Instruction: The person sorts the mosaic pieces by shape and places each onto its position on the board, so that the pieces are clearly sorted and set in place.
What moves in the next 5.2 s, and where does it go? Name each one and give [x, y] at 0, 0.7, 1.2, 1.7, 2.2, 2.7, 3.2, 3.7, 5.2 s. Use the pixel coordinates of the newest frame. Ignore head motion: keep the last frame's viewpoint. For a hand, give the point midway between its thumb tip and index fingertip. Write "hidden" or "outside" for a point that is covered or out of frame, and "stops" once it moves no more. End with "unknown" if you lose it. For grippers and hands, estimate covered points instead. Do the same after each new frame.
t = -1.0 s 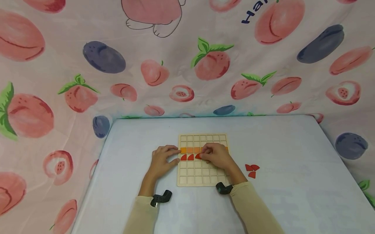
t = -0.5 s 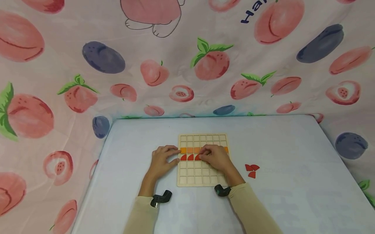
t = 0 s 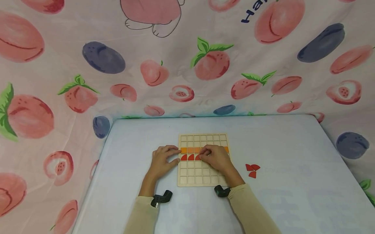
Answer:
red quarter-circle mosaic piece: [255, 167] [255, 167] [255, 167] [255, 167] [255, 167] [254, 167] [254, 166] [254, 166] [216, 154]
right hand: [201, 155] [207, 156] [231, 155] [246, 161] [256, 167] [255, 167] [254, 167] [254, 167] [218, 151]

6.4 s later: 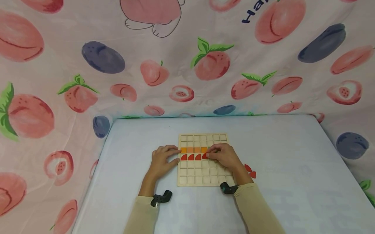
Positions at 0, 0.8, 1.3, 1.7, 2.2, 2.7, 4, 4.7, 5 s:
right hand: [208, 154] [207, 155] [208, 156] [208, 156] [216, 157] [235, 159] [252, 170] stops

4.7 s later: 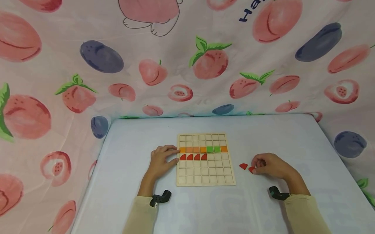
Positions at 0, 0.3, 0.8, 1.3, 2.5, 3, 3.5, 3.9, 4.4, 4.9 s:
red quarter-circle mosaic piece: [251, 170] [251, 167] [243, 160] [232, 156] [211, 156] stops
right hand: [253, 169] [252, 167] [243, 159] [231, 153] [213, 153] [213, 154] [213, 155] [214, 155] [219, 155] [233, 157]

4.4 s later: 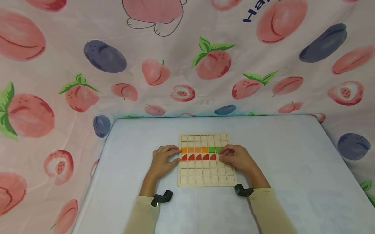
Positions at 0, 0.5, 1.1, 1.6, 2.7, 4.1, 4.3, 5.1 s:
red quarter-circle mosaic piece: [245, 167] [245, 167] [245, 166] [244, 165] [242, 157] [219, 157] [219, 157] hidden
right hand: [220, 156] [235, 158] [245, 167] [244, 165] [242, 159] [221, 153] [221, 154] unknown

